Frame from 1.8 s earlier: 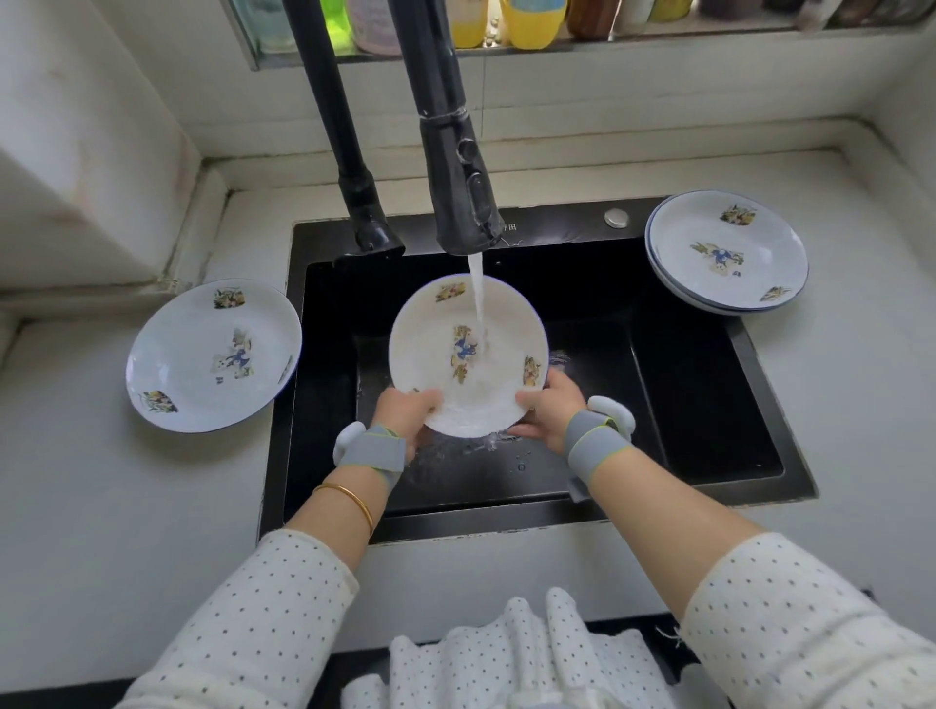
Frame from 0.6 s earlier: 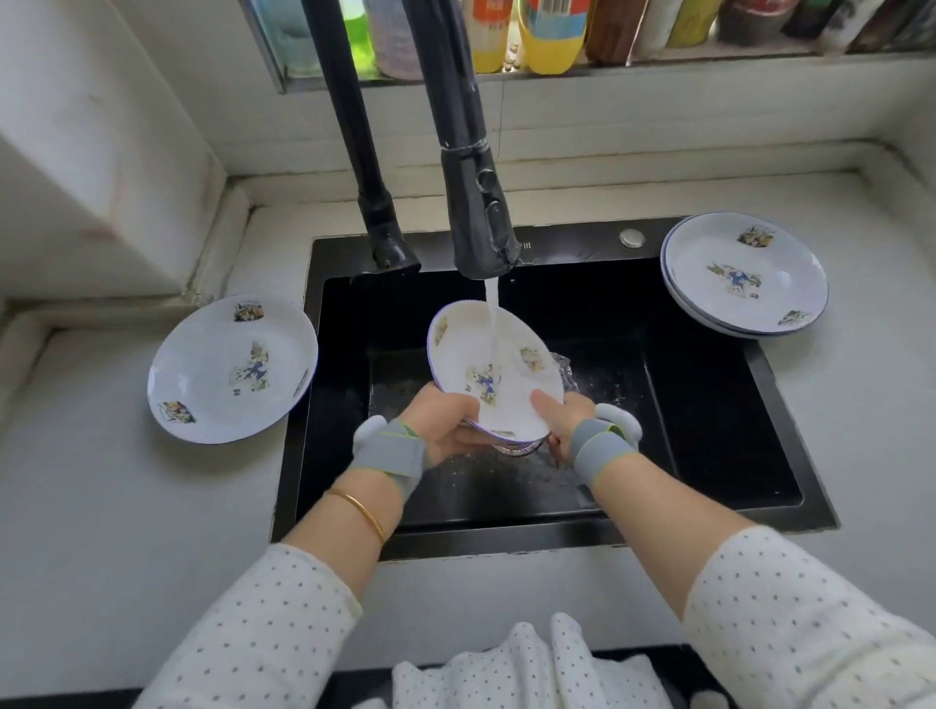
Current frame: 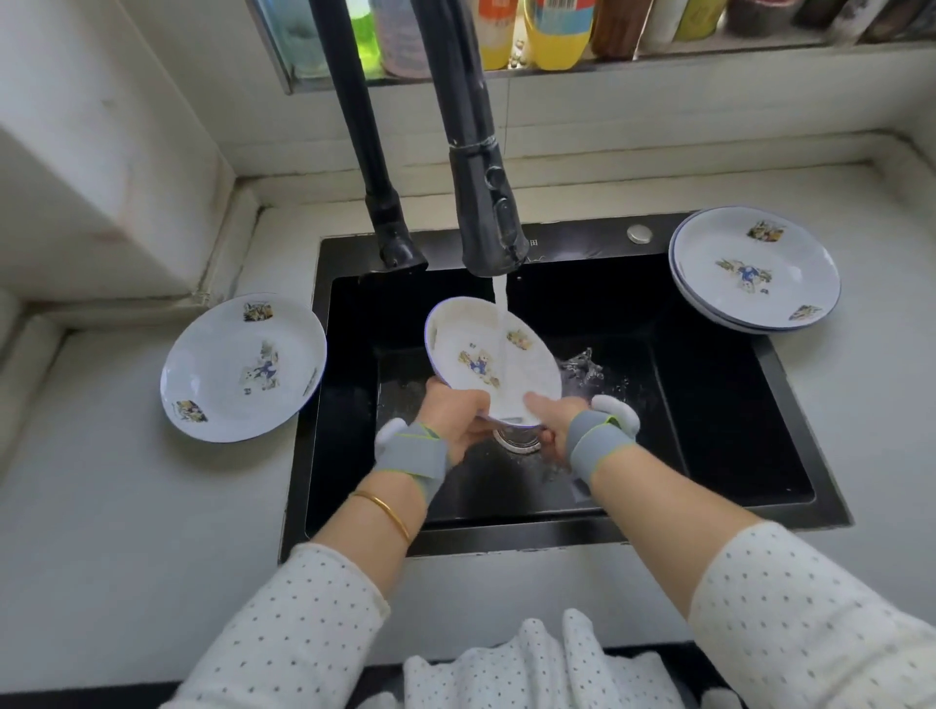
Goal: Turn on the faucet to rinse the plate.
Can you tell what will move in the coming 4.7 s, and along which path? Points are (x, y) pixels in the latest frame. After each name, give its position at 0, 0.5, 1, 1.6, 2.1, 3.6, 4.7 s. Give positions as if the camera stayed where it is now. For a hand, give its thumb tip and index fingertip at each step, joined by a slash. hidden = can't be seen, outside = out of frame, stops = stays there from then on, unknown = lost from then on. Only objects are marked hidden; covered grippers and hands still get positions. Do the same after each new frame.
white plate with cartoon rabbit print: (493, 361) (501, 367) (498, 378) (469, 383) (509, 384) (494, 402) (527, 392)
left hand: (480, 417)/(480, 386) (484, 411)/(488, 381) (469, 409)/(472, 380) (437, 363)/(463, 386) (445, 333)/(466, 359) (442, 391)/(449, 397) (462, 402)/(456, 388)
right hand: (523, 396)/(532, 415) (532, 395)/(540, 416) (540, 390)/(541, 417) (484, 392)/(490, 386) (563, 350)/(556, 354) (548, 407)/(532, 399) (580, 435)/(559, 416)

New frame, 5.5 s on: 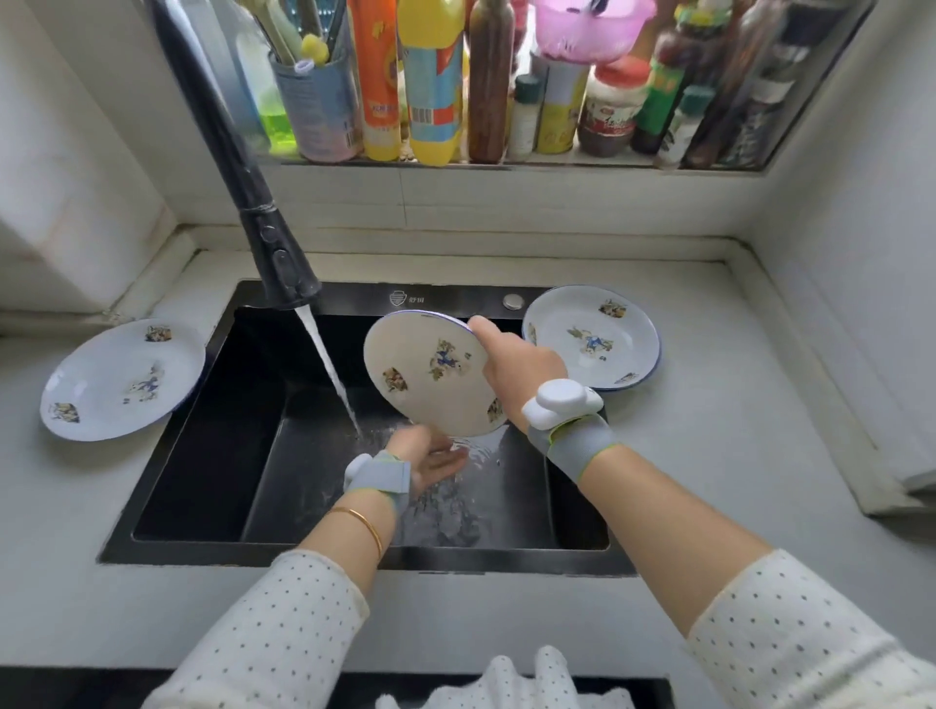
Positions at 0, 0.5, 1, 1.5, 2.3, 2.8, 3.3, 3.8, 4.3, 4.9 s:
white plate with cartoon rabbit print: (436, 371) (515, 317) (582, 325) (586, 335) stops
white plate with cartoon rabbit print: (123, 380) (123, 380) (123, 380) (123, 380) (123, 380) (123, 380) (123, 380) (156, 378) (313, 436) (377, 428)
left hand: (441, 445)/(446, 433) (478, 378)/(475, 376) (519, 350)/(513, 340) (525, 356)/(521, 347) (532, 363)/(522, 352) (431, 426)/(440, 419) (147, 476)/(171, 473) (68, 443)/(82, 446) (234, 419)/(249, 425) (312, 462)/(335, 461)
right hand: (505, 359)/(479, 328) (591, 314)/(577, 286) (650, 341)/(646, 333) (657, 356)/(656, 346) (642, 357)/(644, 355) (478, 371)/(468, 360) (203, 432)/(223, 433) (194, 397)/(187, 404) (372, 453)/(357, 461) (418, 403)/(418, 421)

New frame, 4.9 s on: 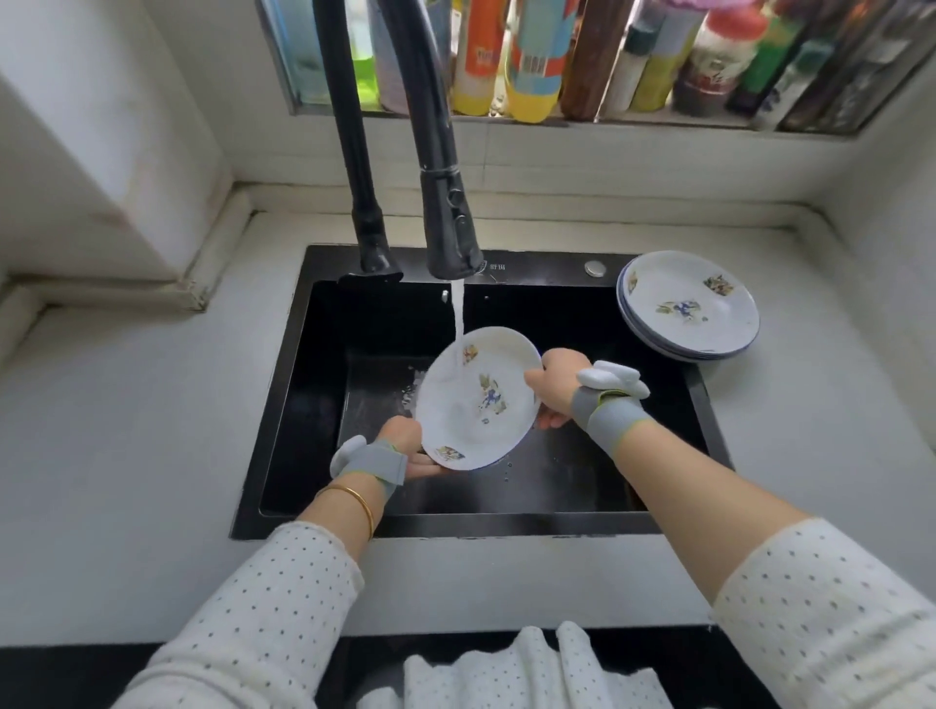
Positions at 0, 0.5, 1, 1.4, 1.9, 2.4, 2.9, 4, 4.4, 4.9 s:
white plate with cartoon rabbit print: (480, 398) (475, 372) (462, 394) (463, 400) (465, 372) (453, 376) (463, 381) (461, 363) (460, 377) (456, 366)
left hand: (424, 433)/(440, 432) (411, 385)/(409, 358) (414, 370)/(412, 357) (403, 418)/(405, 424) (444, 418)/(436, 403) (437, 421)/(428, 393) (436, 421)/(444, 394) (449, 402)/(433, 381) (439, 408)/(441, 383) (443, 397)/(431, 374)
right hand: (535, 373)/(534, 391) (528, 412)/(520, 401) (508, 446)/(501, 434) (524, 396)/(518, 390) (519, 407)/(525, 381) (467, 421)/(475, 424) (505, 397)/(511, 410) (461, 412)/(479, 423) (476, 411)/(491, 425) (472, 412)/(485, 421)

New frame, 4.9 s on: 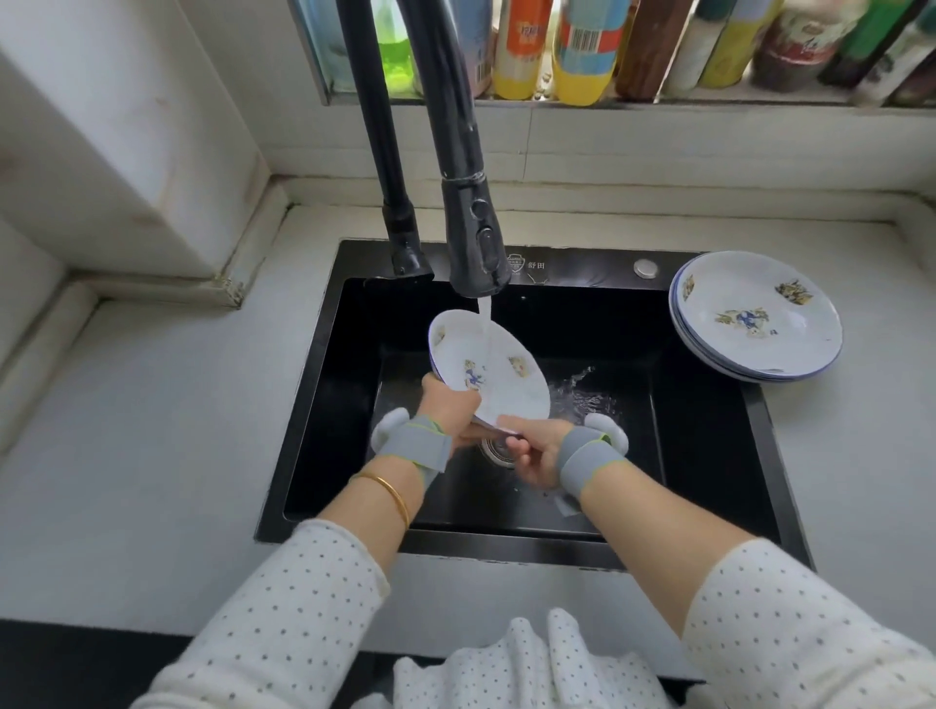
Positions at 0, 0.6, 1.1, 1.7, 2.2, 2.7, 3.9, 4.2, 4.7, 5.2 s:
white plate with cartoon rabbit print: (488, 371) (503, 402) (499, 370) (499, 378) (513, 397) (493, 385) (438, 379) (458, 385) (495, 368) (493, 386)
left hand: (472, 409)/(461, 382) (450, 427)/(471, 411) (473, 424)/(473, 410) (464, 420)/(458, 378) (458, 406)/(473, 379) (429, 426)/(423, 353) (376, 380)/(390, 369) (391, 403)/(399, 396) (455, 411)/(449, 389) (434, 361)/(442, 348)
right hand: (503, 423)/(516, 435) (560, 403)/(551, 403) (554, 331)/(537, 299) (504, 424)/(507, 426) (541, 380)/(521, 396) (524, 380)/(512, 361) (492, 340)/(497, 346) (521, 384)/(505, 370) (557, 339)/(555, 323) (522, 451)/(513, 404)

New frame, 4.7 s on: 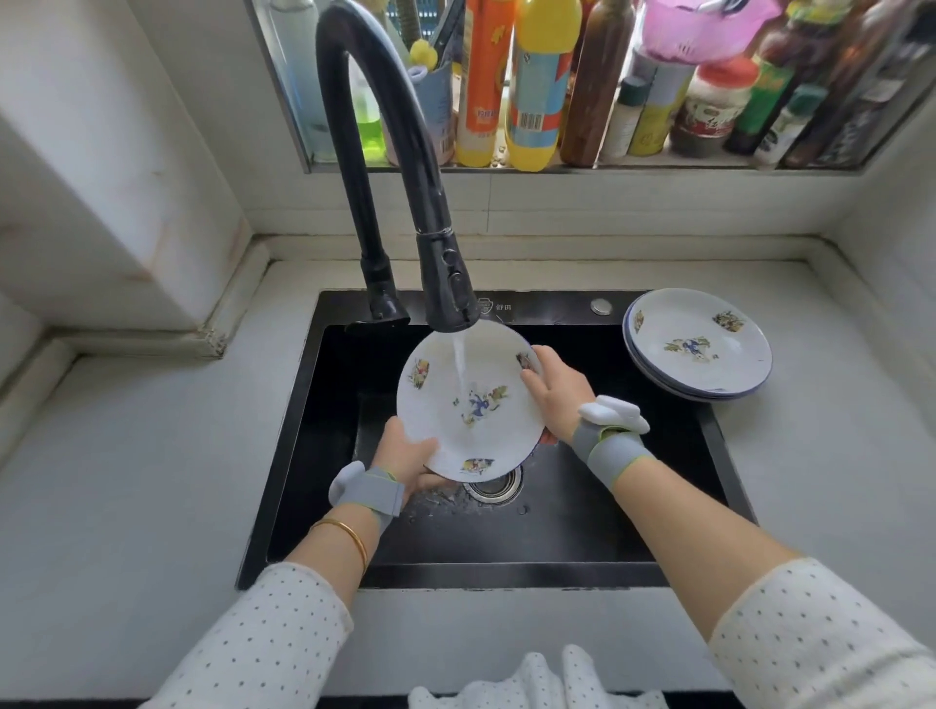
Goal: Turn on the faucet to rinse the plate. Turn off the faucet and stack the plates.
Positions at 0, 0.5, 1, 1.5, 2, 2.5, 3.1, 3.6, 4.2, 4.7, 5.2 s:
white plate with cartoon rabbit print: (471, 401) (470, 418) (469, 417) (475, 422) (489, 415) (548, 400) (699, 324) (690, 341) (683, 345) (677, 278) (710, 221)
stack of blue-rimmed white plates: (698, 349) (698, 349) (698, 349) (698, 349) (698, 349) (698, 349) (698, 349) (698, 349) (695, 346) (700, 270) (761, 189)
black faucet lever handle: (369, 326) (369, 326) (369, 326) (364, 316) (355, 313) stops
left hand: (436, 444)/(428, 424) (413, 396)/(421, 384) (388, 401)/(392, 408) (381, 329)/(384, 319) (377, 346)/(377, 327) (491, 407)/(480, 404) (636, 316)/(644, 320) (628, 317)/(613, 312) (638, 337)/(633, 349) (635, 293)/(623, 294) (638, 242)/(600, 212)
right hand: (525, 369)/(523, 356) (501, 479)/(490, 436) (520, 435)/(513, 405) (527, 440)/(522, 418) (547, 422)/(541, 390) (602, 381)/(575, 347) (753, 296)/(752, 292) (738, 326)/(747, 324) (724, 329)/(731, 352) (739, 246)/(753, 262) (840, 166)/(854, 156)

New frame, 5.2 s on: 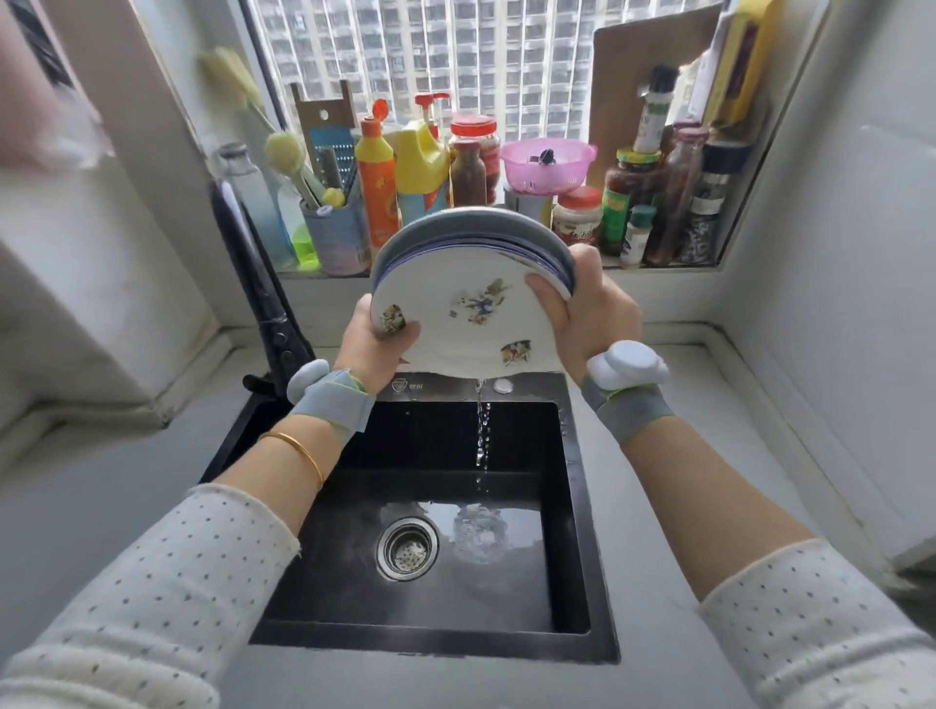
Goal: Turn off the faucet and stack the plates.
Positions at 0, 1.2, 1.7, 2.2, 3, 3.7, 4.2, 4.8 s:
white plate with cartoon rabbit print: (471, 310) (469, 334) (437, 383) (414, 492) (150, 489) (82, 481) (69, 478) outside
stack of blue-rimmed white plates: (472, 287) (470, 311) (438, 362) (415, 481) (152, 495) (81, 485) (65, 481) outside
left hand: (422, 326)/(401, 304) (418, 349)/(396, 322) (391, 395)/(371, 372) (366, 505)/(355, 500) (102, 491)/(99, 515) (24, 485)/(56, 502) (16, 489)/(48, 500) outside
right hand: (534, 269)/(569, 261) (526, 291)/(561, 283) (495, 339)/(526, 332) (461, 451)/(486, 459) (228, 467)/(251, 475) (157, 460)/(201, 474) (150, 453)/(193, 472) (224, 496)/(248, 485)

